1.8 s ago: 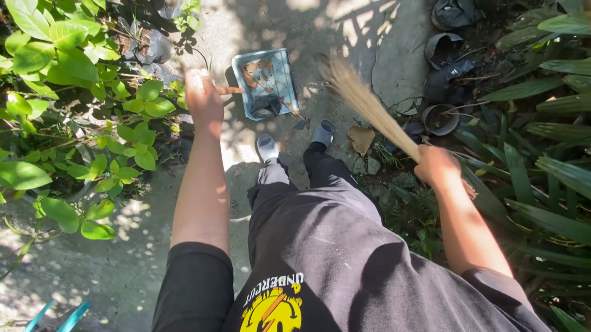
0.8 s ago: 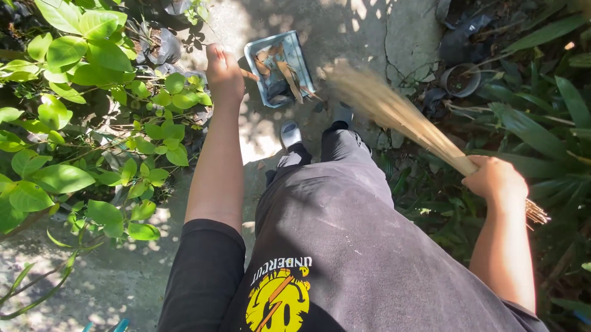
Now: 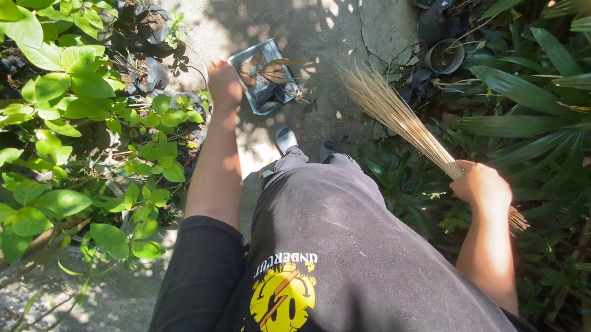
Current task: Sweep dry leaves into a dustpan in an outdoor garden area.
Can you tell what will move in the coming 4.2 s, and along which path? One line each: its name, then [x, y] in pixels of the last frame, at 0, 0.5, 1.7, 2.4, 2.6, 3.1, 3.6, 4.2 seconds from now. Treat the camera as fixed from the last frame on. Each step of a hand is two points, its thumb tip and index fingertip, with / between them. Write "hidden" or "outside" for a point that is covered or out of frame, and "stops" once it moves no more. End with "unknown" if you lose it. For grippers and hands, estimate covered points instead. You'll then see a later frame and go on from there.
straw stick broom: [416, 131] [406, 131] [347, 68] [368, 108] [359, 158] [365, 176] [378, 210] [332, 189]
light blue dustpan with long orange handle: [264, 77] [273, 112] [269, 150] [263, 160] [261, 163] [246, 180] [247, 183] [238, 189]
dry brown leaves: [263, 69] [272, 104] [266, 143] [260, 156] [259, 157] [246, 174] [242, 178] [233, 183]
crumpled black plastic piece: [270, 97] [293, 122] [288, 158] [281, 167] [276, 173] [256, 195] [259, 194] [256, 198]
left hand: [224, 57]/[226, 60] [208, 190]/[201, 184] [236, 183]/[234, 183] [237, 173]/[236, 175] [240, 173]/[238, 175] [192, 203]/[196, 202] [206, 184]/[210, 185] [200, 206]/[203, 204]
right hand: [457, 187]/[457, 160] [453, 180]/[458, 157] [390, 111]/[390, 96] [409, 147]/[407, 129] [406, 187]/[398, 168] [381, 226]/[387, 211] [403, 261]/[408, 235] [376, 225]/[369, 206]

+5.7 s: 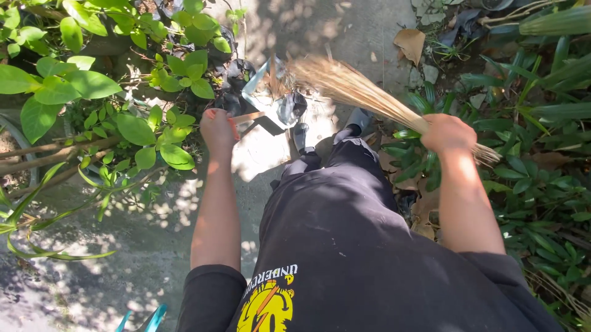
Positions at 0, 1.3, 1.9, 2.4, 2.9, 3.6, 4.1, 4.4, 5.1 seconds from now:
straw stick broom: [379, 101] [389, 10] [404, 21] [395, 73] [401, 99] [393, 103] [391, 127] [382, 145] [349, 142]
light blue dustpan with long orange handle: [274, 94] [290, 60] [293, 60] [276, 103] [266, 116] [255, 122] [261, 125] [271, 126] [274, 158]
dry brown leaves: [273, 83] [286, 47] [293, 48] [274, 91] [265, 104] [258, 112] [265, 115] [276, 118] [269, 149]
crumpled black plastic piece: [295, 106] [313, 61] [319, 60] [292, 113] [281, 129] [275, 130] [274, 139] [282, 142] [292, 169]
left hand: [222, 113]/[224, 115] [268, 103]/[272, 105] [258, 105]/[262, 105] [235, 132]/[241, 135] [242, 136]/[246, 138] [232, 144]/[232, 146] [231, 146]/[231, 146] [228, 130]/[232, 131] [193, 227]/[196, 218]
right hand: [431, 137]/[425, 116] [437, 8]/[430, 1] [471, 19]/[452, 8] [434, 116]/[428, 102] [442, 146]/[440, 119] [458, 124]/[442, 105] [417, 180]/[423, 163] [401, 202]/[410, 186] [370, 196]/[379, 181]

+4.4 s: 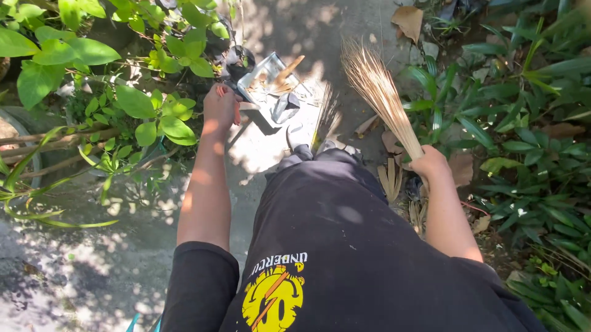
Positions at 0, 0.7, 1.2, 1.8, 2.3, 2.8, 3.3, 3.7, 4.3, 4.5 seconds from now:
straw stick broom: [388, 111] [354, 110] [350, 120] [420, 113] [428, 133] [416, 146] [373, 148] [394, 147] [386, 176] [377, 186]
light blue dustpan with long orange handle: [273, 89] [277, 125] [268, 133] [303, 102] [309, 100] [307, 99] [294, 100] [288, 103] [285, 111] [285, 111]
dry brown leaves: [278, 80] [272, 115] [265, 120] [307, 90] [311, 85] [309, 87] [298, 88] [284, 93] [287, 99] [287, 100]
crumpled black plastic piece: [285, 105] [297, 135] [282, 146] [309, 120] [314, 117] [312, 116] [302, 117] [294, 122] [292, 129] [292, 129]
left hand: [230, 94]/[234, 96] [198, 196]/[201, 187] [203, 205]/[203, 195] [245, 132]/[248, 125] [252, 81]/[250, 86] [254, 70]/[255, 85] [248, 73]/[248, 90] [237, 76]/[240, 88] [234, 90]/[239, 106] [225, 107]/[225, 114]
right hand: [412, 167]/[420, 152] [379, 164]/[387, 149] [371, 170]/[380, 162] [426, 173]/[438, 160] [445, 194]/[453, 181] [450, 206]/[450, 184] [403, 192]/[401, 182] [399, 206]/[406, 194] [392, 238]/[400, 225] [384, 247]/[393, 234]

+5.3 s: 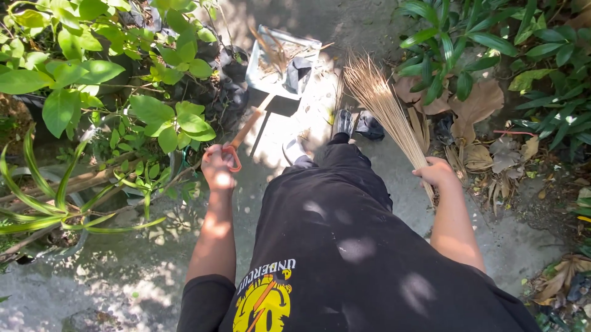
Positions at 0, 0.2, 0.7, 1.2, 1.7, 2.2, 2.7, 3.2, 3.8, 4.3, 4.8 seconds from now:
straw stick broom: [395, 124] [396, 122] [397, 122] [399, 115] [348, 101] [390, 84] [408, 76] [447, 34] [464, 53] [444, 65] [420, 49]
light blue dustpan with long orange handle: [283, 63] [294, 51] [301, 61] [278, 84] [273, 105] [274, 93] [279, 98] [306, 73] [313, 70] stops
dry brown leaves: [276, 53] [288, 41] [295, 57] [272, 75] [266, 97] [268, 86] [274, 86] [304, 61] [313, 56] stops
crumpled black plastic piece: [297, 73] [310, 62] [316, 75] [293, 100] [291, 119] [291, 107] [294, 111] [320, 88] [325, 84] stops
left hand: [217, 145]/[221, 147] [213, 158]/[221, 161] [235, 172]/[239, 163] [218, 182]/[218, 173] [212, 187]/[216, 175] [228, 167]/[230, 156] [243, 161]/[244, 149] [271, 90]/[277, 85] [297, 39]/[300, 46] [291, 54]/[293, 60] [291, 60]/[295, 68]
right hand: [414, 174]/[418, 165] [415, 173]/[419, 164] [417, 172]/[421, 166] [421, 166]/[425, 159] [385, 139]/[383, 129] [428, 139]/[431, 123] [447, 123]/[447, 111] [472, 89]/[473, 81] [508, 104]/[507, 84] [483, 119]/[485, 98] [456, 105]/[458, 88]

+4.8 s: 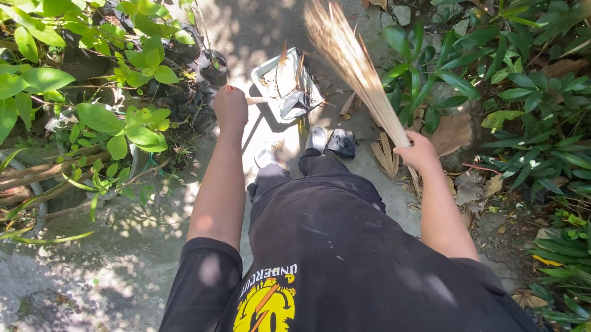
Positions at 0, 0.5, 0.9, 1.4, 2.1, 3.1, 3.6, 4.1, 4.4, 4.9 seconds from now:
straw stick broom: [369, 90] [362, 81] [308, 47] [263, 29] [265, 59] outside outside outside outside outside
light blue dustpan with long orange handle: [286, 86] [264, 86] [240, 81] [248, 87] stops
single thin broom stick: hidden hidden hidden hidden [293, 59] [373, 23] outside outside outside outside
dry brown leaves: [282, 74] [262, 72] [244, 65] [248, 71] stops
crumpled black plastic piece: [295, 103] [278, 105] [257, 99] [263, 102] stops
left hand: [234, 90]/[239, 96] [159, 112]/[166, 107] [151, 76]/[133, 73] [294, 105]/[298, 101] [300, 104]/[301, 98] [298, 81]/[303, 75] [264, 87]/[277, 41] [243, 91]/[261, 62] [247, 28]/[257, 0] [242, 7]/outside
right hand: [396, 150]/[402, 133] [381, 141]/[391, 130] [326, 106]/[331, 101] [285, 94]/[286, 87] [343, 77]/[347, 72] [391, 40]/[394, 39] unknown

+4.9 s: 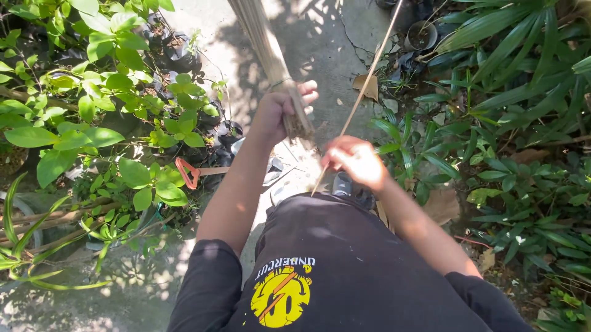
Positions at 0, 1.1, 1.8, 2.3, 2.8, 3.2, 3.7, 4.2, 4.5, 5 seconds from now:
straw stick broom: [270, 55] [309, 95] [315, 96] [312, 93] [302, 98] [298, 108] [324, 142] [319, 141] [300, 146] [302, 136]
single thin broom stick: [365, 85] [334, 58] [330, 62] [322, 79] hidden hidden hidden hidden hidden hidden
left hand: [288, 108]/[300, 96] [333, 153]/[327, 141] [340, 151]/[332, 146] [329, 137]/[330, 136] [319, 119]/[326, 125] [313, 118]/[326, 126] [326, 141]/[344, 151] [296, 144]/[295, 137] [360, 133]/[352, 113] [347, 138]/[335, 133]
right hand: [333, 151]/[329, 147] [325, 70]/[331, 72] [326, 90]/[332, 94] [323, 104]/[333, 109] [332, 136]/[334, 105] [323, 195]/[330, 132] [328, 162]/[330, 137] [317, 149]/[323, 131] [324, 137]/[314, 130] [319, 144]/[307, 138]

